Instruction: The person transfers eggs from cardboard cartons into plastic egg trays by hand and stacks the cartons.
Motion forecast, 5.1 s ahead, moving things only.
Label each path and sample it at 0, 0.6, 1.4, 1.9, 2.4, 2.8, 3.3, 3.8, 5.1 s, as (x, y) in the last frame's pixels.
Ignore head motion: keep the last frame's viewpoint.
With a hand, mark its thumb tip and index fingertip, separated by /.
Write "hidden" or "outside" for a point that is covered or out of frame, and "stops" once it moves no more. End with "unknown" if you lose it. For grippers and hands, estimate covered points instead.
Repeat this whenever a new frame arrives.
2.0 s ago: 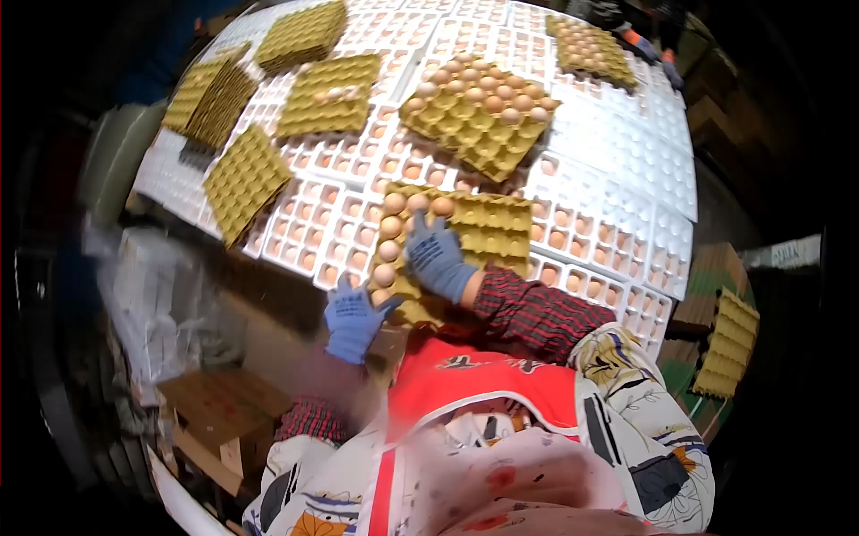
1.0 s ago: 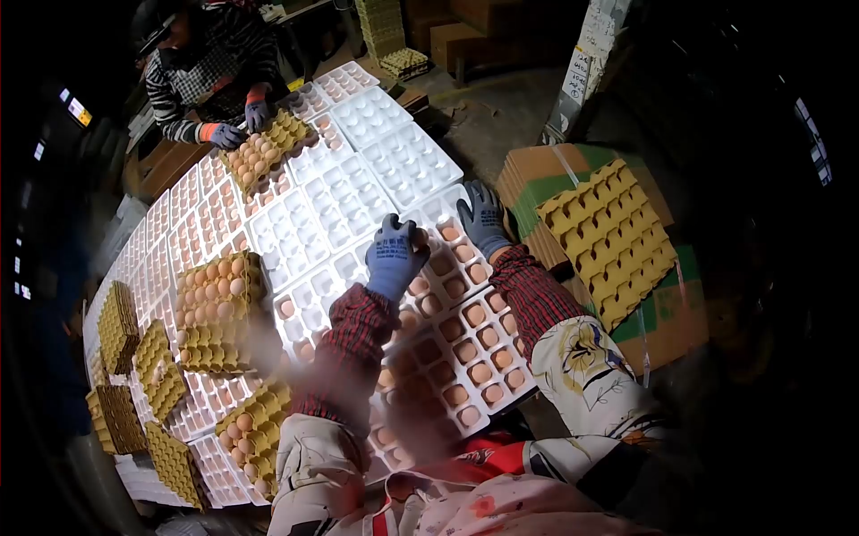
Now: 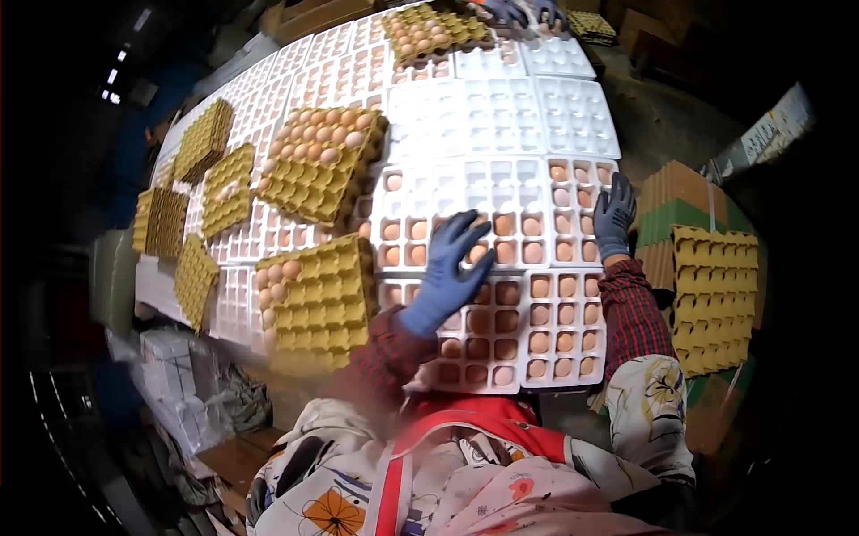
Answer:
yellow cardboard egg carton: (317, 303) (320, 304) (515, 287) (515, 282) (515, 282) (515, 282) (515, 282) (515, 282) (525, 281)
brown egg: (262, 277) (263, 276) (451, 225) (448, 227) (448, 227) (448, 227) (448, 227) (448, 227) (419, 181)
brown egg: (275, 273) (276, 272) (477, 223) (473, 228) (473, 228) (469, 227) (440, 279) (383, 294) hidden
brown egg: (291, 269) (291, 268) (501, 227) (496, 231) (498, 225) (488, 247) (472, 278) hidden hidden
brown egg: (264, 297) (265, 295) (455, 250) (450, 253) (450, 253) (417, 312) (383, 374) hidden hidden
brown egg: (267, 318) (326, 308) (448, 285) (437, 297) hidden hidden hidden hidden hidden
brown egg: hidden hidden (455, 305) (397, 289) hidden hidden hidden hidden hidden
brown egg: (278, 292) (276, 293) (471, 256) (464, 264) hidden hidden hidden hidden hidden
left hand: (481, 252)/(480, 224) (277, 317)/(272, 294) (433, 286)/(438, 273) (398, 296)/(403, 275) (448, 292)/(453, 271) (448, 265)/(453, 244) (391, 381)/(382, 361) (349, 331)/(348, 315) (426, 196)/(419, 168)
right hand: (599, 194)/(613, 173) (333, 321)/(363, 291) (574, 288)/(590, 269) (475, 266)/(470, 245) (503, 228)/(498, 203) (474, 227)/(475, 205) (442, 293)/(447, 258) (391, 319)/(385, 301) (591, 292)/(609, 285)

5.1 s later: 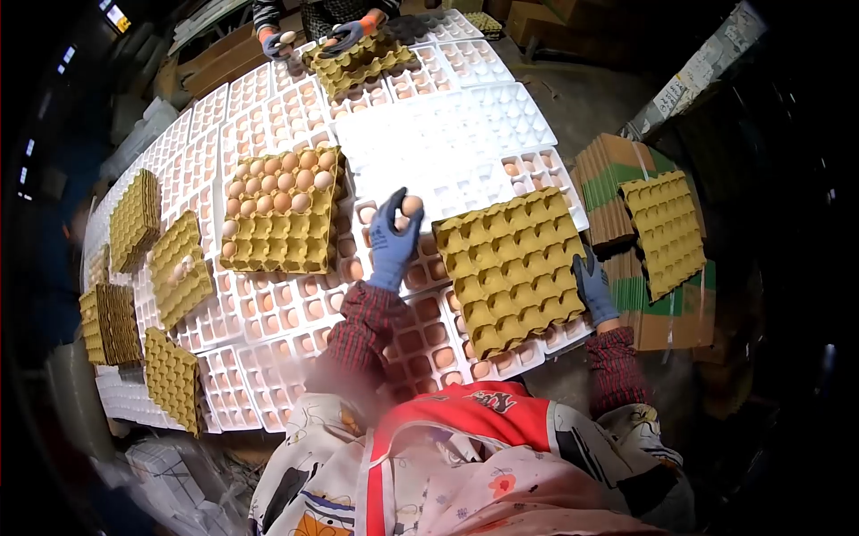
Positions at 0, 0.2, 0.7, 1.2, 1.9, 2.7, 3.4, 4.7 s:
yellow cardboard egg carton: (513, 268) (508, 268) (609, 229) (667, 224) (664, 231) stops
white egg: hidden hidden hidden (555, 299) (557, 301) (538, 275) (550, 270) (488, 228)
pale brown egg: hidden hidden hidden (478, 333) (482, 335) (467, 328) (451, 296) hidden
left hand: (423, 216)/(409, 192) (402, 206)/(394, 188) (409, 223)/(402, 210) (427, 236)/(413, 224) (495, 346)/(491, 322) (479, 339)/(479, 311) (462, 305)/(453, 296) (443, 179)/(431, 160)
right hand: (575, 256)/(583, 246) (576, 255)/(582, 246) (672, 272)/(672, 261) (717, 226)/(715, 220) (593, 315)/(589, 296) (566, 294)/(552, 274) (553, 288)/(543, 275) (463, 225)/(455, 204)

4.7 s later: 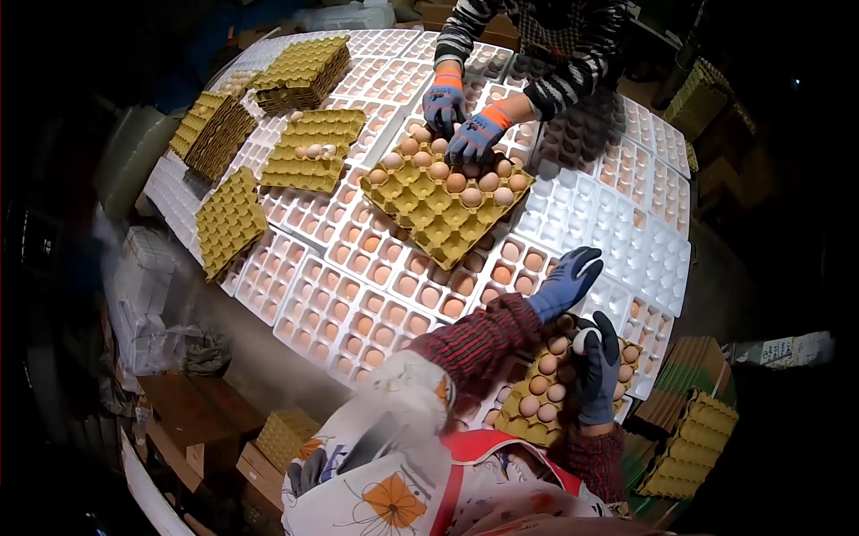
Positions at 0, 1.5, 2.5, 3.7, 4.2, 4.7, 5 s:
brown egg: hidden (603, 453) (615, 421) hidden hidden hidden hidden
brown egg: hidden hidden hidden hidden (588, 425) (625, 416) (644, 410)
left hand: (595, 282)/(597, 259) (551, 415)/(553, 400) (585, 397)/(594, 382) (585, 268)/(592, 258) (560, 415)/(577, 403) (595, 426)/(604, 411) (585, 424)/(603, 410)
right hand: (588, 338)/(592, 314) (603, 460)/(607, 448) (614, 430)/(621, 414) (624, 384)/(633, 372) (581, 441)/(591, 426) (605, 424)/(615, 410) (638, 411)/(650, 400)

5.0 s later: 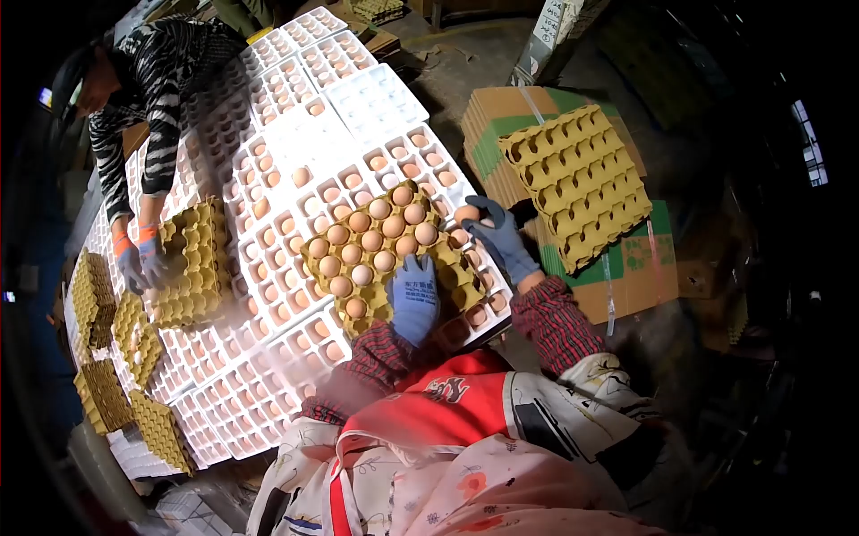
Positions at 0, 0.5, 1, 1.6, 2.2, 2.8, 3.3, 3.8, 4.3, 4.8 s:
brown egg: (467, 216) (426, 232) (413, 210) hidden hidden hidden hidden hidden hidden hidden
brown egg: hidden hidden hidden hidden hidden hidden (327, 281) (304, 211) (288, 155) hidden
brown egg: hidden hidden hidden hidden hidden (398, 194) (398, 194) (399, 197) (365, 153) hidden
left hand: (430, 287)/(426, 262) (403, 256)/(405, 237) (375, 205)/(361, 189) (359, 115)/(360, 100) (392, 107)/(387, 90) (342, 296)/(331, 272) (322, 284)/(325, 269) (359, 279)/(356, 260) (298, 152)/(289, 148) (302, 187)/(302, 179)
right hand: (461, 224)/(464, 203) (432, 241)/(425, 212) (418, 215)/(411, 192) (378, 129)/(382, 117) (398, 119)/(405, 95) (382, 272)/(370, 253) (392, 237)/(386, 215) (409, 199)/(396, 185) (367, 164)/(369, 143) (343, 117)/(345, 104)

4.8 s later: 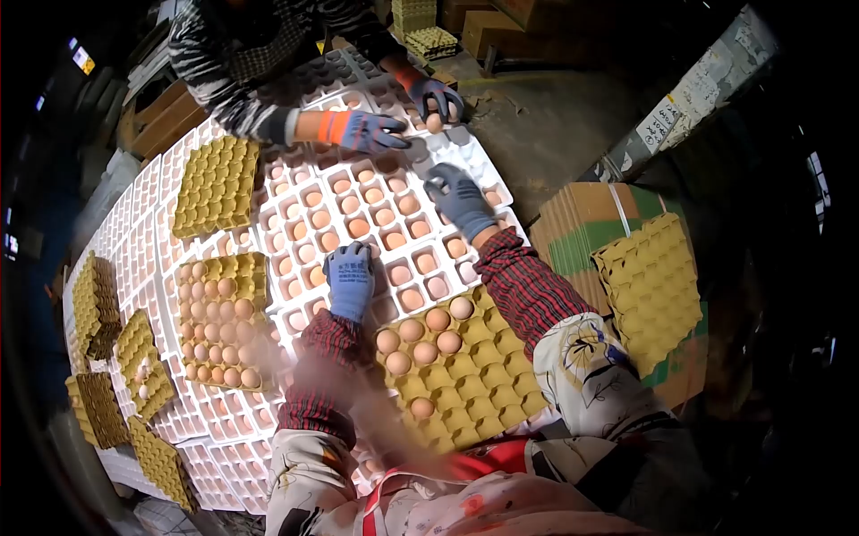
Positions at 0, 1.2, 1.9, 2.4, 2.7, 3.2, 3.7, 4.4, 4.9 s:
yellow cardboard egg carton: (459, 368) (466, 367) (519, 419) (220, 323) (221, 308) (217, 326) (331, 444) outside outside
left hand: (367, 261)/(368, 250) (419, 404)/(389, 384) (467, 488)/(430, 457) (170, 345)/(167, 329) (166, 315)/(176, 305) (167, 326)/(172, 307) (298, 441)/(296, 407) (540, 527)/(563, 509) outside
right hand: (426, 186)/(429, 170) (517, 340)/(523, 311) (580, 422)/(593, 392) (240, 316)/(261, 283) (226, 318)/(267, 290) (230, 335)/(262, 294) (379, 481)/(418, 448) outside outside

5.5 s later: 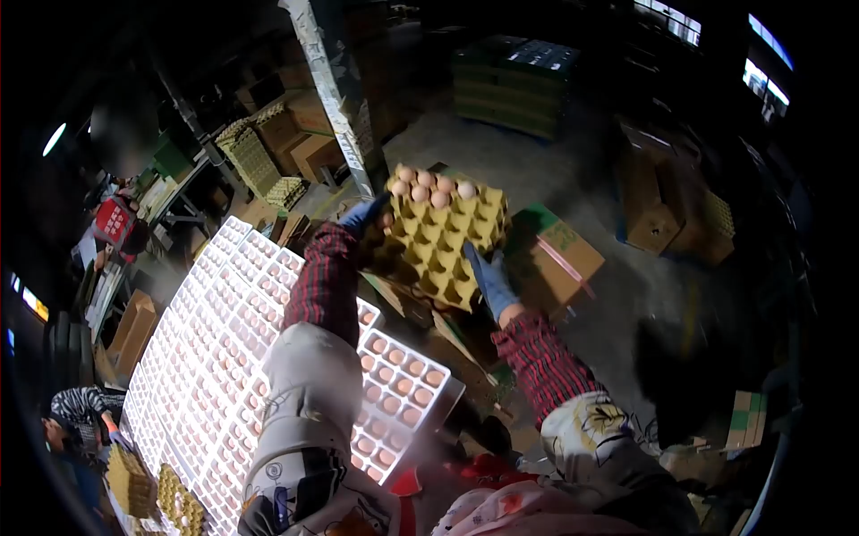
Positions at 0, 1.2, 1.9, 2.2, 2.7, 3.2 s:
yellow cardboard egg carton: (436, 234) (385, 227) (385, 227) (385, 227) hidden hidden
yellow carton filled with eggs: (432, 255) (397, 245) (397, 245) (397, 245) hidden hidden
left hand: (389, 193)/(391, 207) (337, 514)/(337, 503) outside outside (236, 502)/(217, 490) (238, 503)/(219, 489)
right hand: (468, 245)/(492, 241) (461, 209)/(460, 198) (249, 473)/(247, 447) (249, 479)/(245, 457) (280, 309)/(288, 284) (274, 311)/(290, 289)

